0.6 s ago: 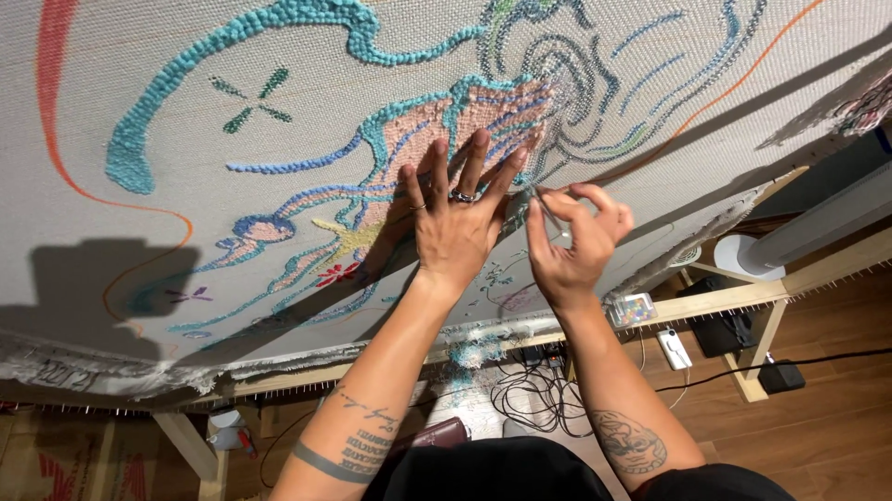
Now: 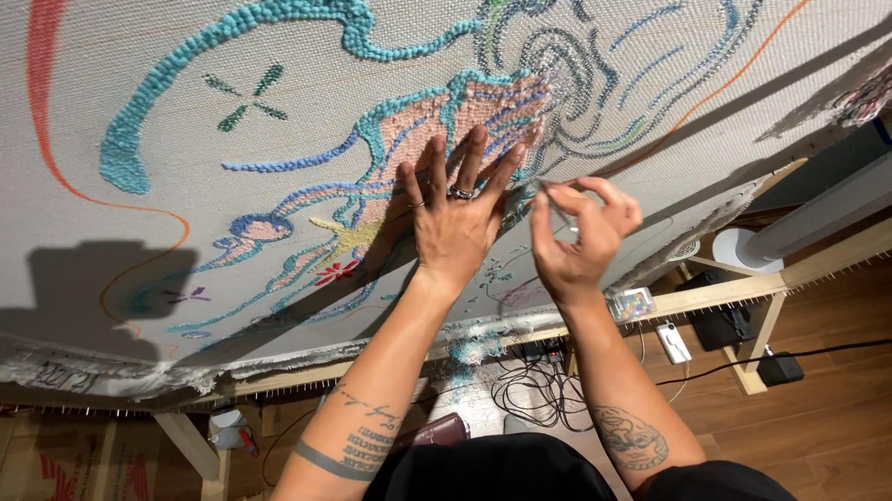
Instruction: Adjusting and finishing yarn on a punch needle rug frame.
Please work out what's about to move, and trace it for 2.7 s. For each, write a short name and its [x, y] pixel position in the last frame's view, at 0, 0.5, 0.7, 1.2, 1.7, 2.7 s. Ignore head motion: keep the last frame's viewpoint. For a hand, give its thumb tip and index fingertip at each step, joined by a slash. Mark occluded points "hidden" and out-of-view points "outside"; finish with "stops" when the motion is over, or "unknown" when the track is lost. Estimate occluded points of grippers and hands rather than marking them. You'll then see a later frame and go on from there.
left hand: [501, 196]/[528, 152] [505, 197]/[528, 152] [503, 195]/[528, 153] [504, 196]/[529, 153] [504, 193]/[528, 155] [520, 195]/[518, 184]

